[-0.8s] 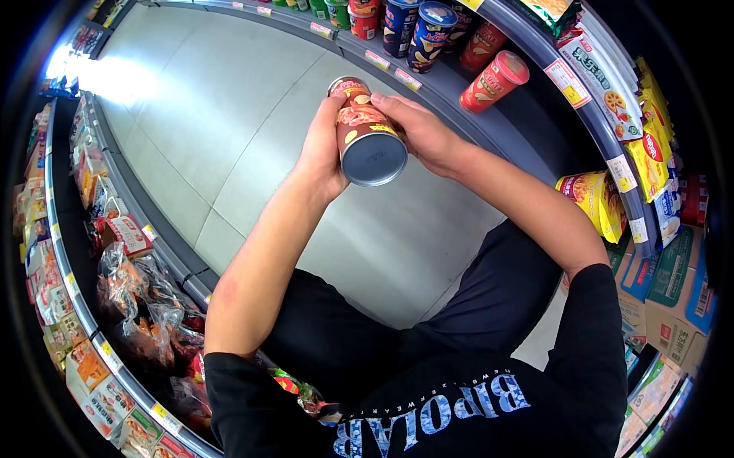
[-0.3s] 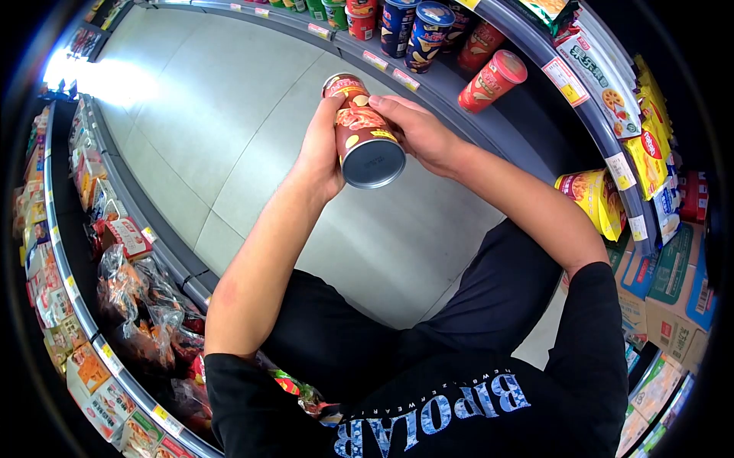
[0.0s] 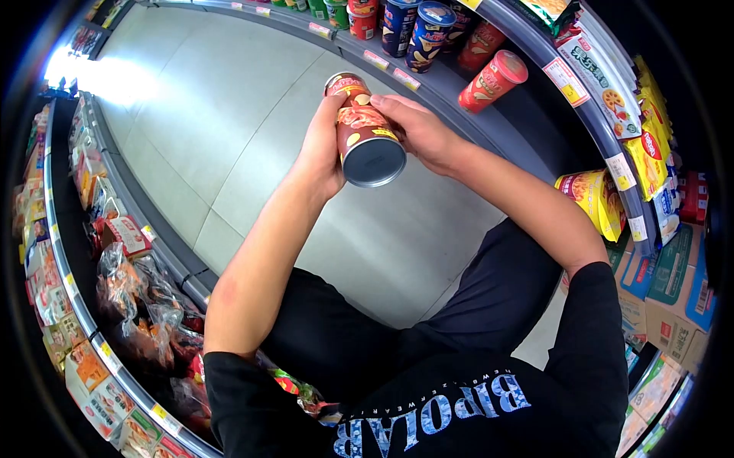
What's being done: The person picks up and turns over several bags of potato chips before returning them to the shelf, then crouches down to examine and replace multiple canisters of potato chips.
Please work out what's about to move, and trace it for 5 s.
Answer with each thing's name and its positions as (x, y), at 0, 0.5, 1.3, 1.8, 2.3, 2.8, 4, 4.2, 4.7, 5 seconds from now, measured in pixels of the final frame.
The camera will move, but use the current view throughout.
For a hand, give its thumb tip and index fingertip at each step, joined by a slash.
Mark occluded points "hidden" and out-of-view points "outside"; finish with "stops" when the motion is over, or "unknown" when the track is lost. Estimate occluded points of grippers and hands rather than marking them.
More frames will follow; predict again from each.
brown chip canister with pink lid: (362, 127) (364, 127) (379, 127) (433, 79) (450, 58) (450, 59) (460, 54) stops
red-orange chip canister: hidden hidden hidden hidden hidden hidden hidden (539, 95) (447, 139) (345, 112)
left hand: (342, 94)/(369, 103) (342, 93)/(366, 104) (394, 141)/(364, 113) (393, 149)/(376, 119) (397, 162)/(387, 134) (399, 165)/(390, 141) (387, 158)/(381, 150) (393, 169)/(390, 158) (449, 191)/(438, 130) (318, 80)/(350, 86)
right hand: (376, 95)/(365, 114) (376, 100)/(363, 115) (373, 115)/(390, 62) (431, 79)/(442, 35) (452, 60)/(463, 24) (452, 50)/(470, 24) (532, 64)/(545, 55) (531, 94)/(545, 78) (424, 70)/(433, 42) (328, 49)/(343, 48)

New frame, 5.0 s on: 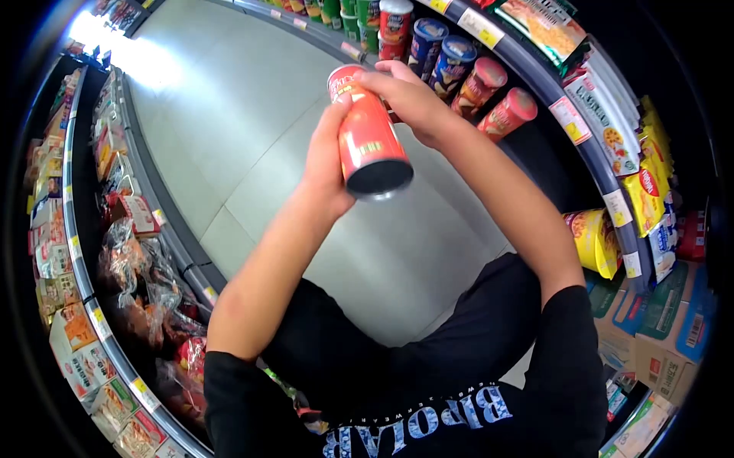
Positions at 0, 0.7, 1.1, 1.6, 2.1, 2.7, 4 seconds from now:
red-orange chip canister: (367, 131) (370, 145) (370, 145) (362, 133) (380, 128) (382, 129) (524, 145)
left hand: (349, 98)/(375, 108) (354, 109)/(374, 124) (355, 110)/(373, 122) (382, 143)/(337, 115) (378, 131)/(357, 122) (389, 134)/(376, 125) (428, 199)/(425, 181)
right hand: (360, 72)/(372, 72) (369, 106)/(358, 122) (369, 105)/(357, 120) (360, 115)/(357, 113) (385, 108)/(378, 107) (392, 100)/(373, 109) (513, 156)/(530, 145)

